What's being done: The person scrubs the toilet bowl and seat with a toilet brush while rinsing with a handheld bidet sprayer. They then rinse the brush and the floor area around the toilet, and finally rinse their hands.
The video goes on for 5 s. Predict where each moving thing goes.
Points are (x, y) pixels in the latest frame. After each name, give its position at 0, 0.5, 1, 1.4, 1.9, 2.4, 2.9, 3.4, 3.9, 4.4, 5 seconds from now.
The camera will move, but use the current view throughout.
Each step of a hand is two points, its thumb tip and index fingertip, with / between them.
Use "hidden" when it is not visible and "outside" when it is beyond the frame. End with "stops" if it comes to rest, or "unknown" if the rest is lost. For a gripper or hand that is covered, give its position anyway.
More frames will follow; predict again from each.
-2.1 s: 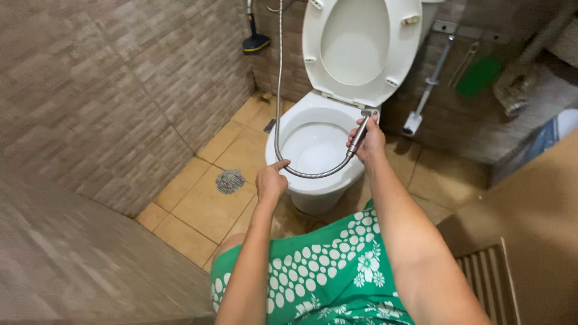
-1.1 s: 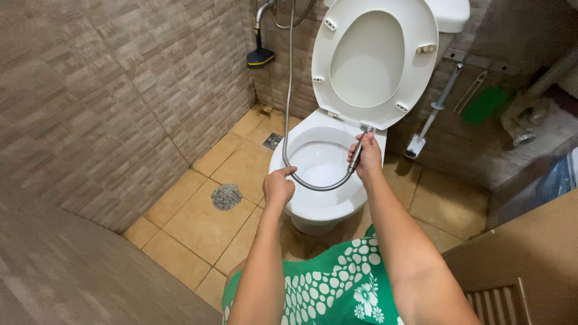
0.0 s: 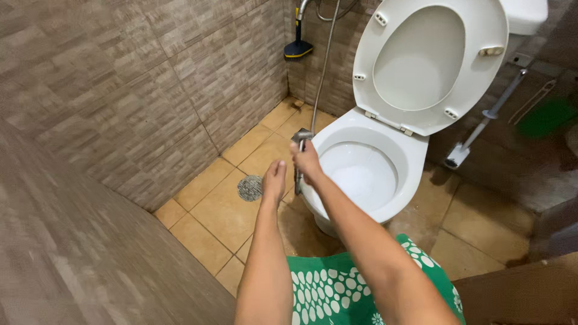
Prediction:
chrome bidet sprayer with hose: (301, 152) (299, 156) (292, 152) (284, 149) (276, 129) (281, 116) (275, 129) (265, 166) (268, 193) (269, 214) (279, 188)
left hand: (284, 164)/(282, 161) (297, 155)/(294, 156) (299, 157)/(286, 154) (290, 153)/(281, 151) (280, 132)/(269, 123) (283, 122)/(273, 113) (279, 134)/(268, 126) (270, 171)/(261, 164) (271, 199)/(263, 192) (273, 218)/(265, 202) (286, 196)/(276, 188)
right hand: (291, 143)/(295, 146) (301, 156)/(296, 161) (312, 167)/(310, 165) (314, 165)/(312, 164) (327, 157)/(324, 156) (332, 150)/(328, 149) (323, 154)/(319, 153) (319, 161)/(313, 161) (322, 180)/(317, 178) (330, 189)/(325, 187) (325, 191)/(321, 191)

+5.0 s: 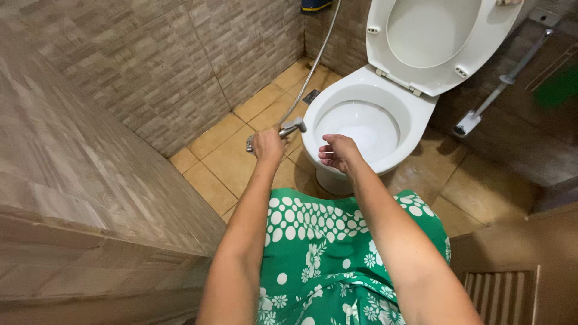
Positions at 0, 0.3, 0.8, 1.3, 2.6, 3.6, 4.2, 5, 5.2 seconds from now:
chrome bidet sprayer with hose: (283, 132) (298, 114) (318, 109) (329, 108) (348, 112) (349, 115) (354, 125) (369, 146) (385, 145)
left hand: (289, 140)/(280, 132) (312, 123)/(296, 119) (319, 104)/(321, 117) (332, 105)/(326, 121) (357, 111)/(349, 121) (342, 120)/(342, 113) (322, 116)/(322, 115) (339, 128)/(338, 124) (344, 131)/(344, 127)
right hand: (327, 138)/(323, 138) (329, 136)/(325, 137) (333, 134)/(329, 135) (342, 131)/(337, 131) (365, 130)/(361, 132) (352, 107)/(345, 114) (367, 108)/(355, 118) (371, 129)/(367, 140) (388, 126)/(387, 133)

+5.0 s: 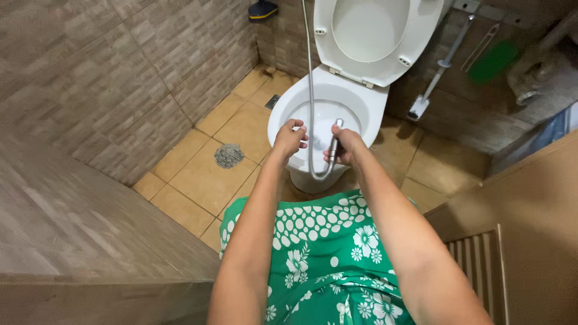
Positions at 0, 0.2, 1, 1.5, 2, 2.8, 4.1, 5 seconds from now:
chrome bidet sprayer with hose: (335, 141) (349, 138) (315, 124) (324, 124) (322, 110) (345, 121) (296, 108) (297, 109)
left hand: (304, 128)/(303, 124) (309, 130)/(308, 126) (300, 116)/(299, 114) (301, 112)/(301, 112) (323, 94)/(325, 105) (349, 115)/(344, 124) (303, 114)/(296, 113) (305, 110)/(300, 115)
right hand: (334, 125)/(332, 136) (349, 120)/(349, 127) (321, 103)/(312, 115) (328, 103)/(322, 114) (328, 97)/(318, 107) (349, 118)/(343, 119) (353, 72)/(346, 78) (321, 120)/(322, 114)

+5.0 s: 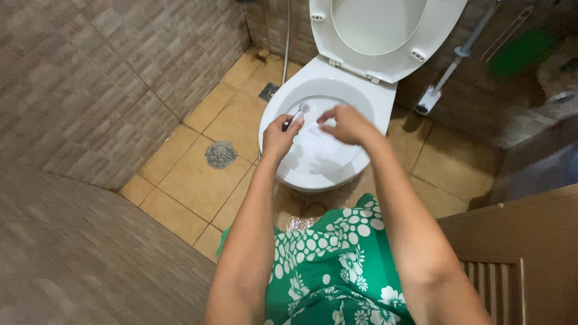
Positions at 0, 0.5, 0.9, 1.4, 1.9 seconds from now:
chrome bidet sprayer with hose: (294, 119) (294, 119) (308, 117) (304, 120) (291, 115)
right hand: (322, 130)/(322, 122) (321, 135)/(318, 110) (291, 119)/(292, 106) (281, 154)/(292, 145) (344, 159)/(341, 145)

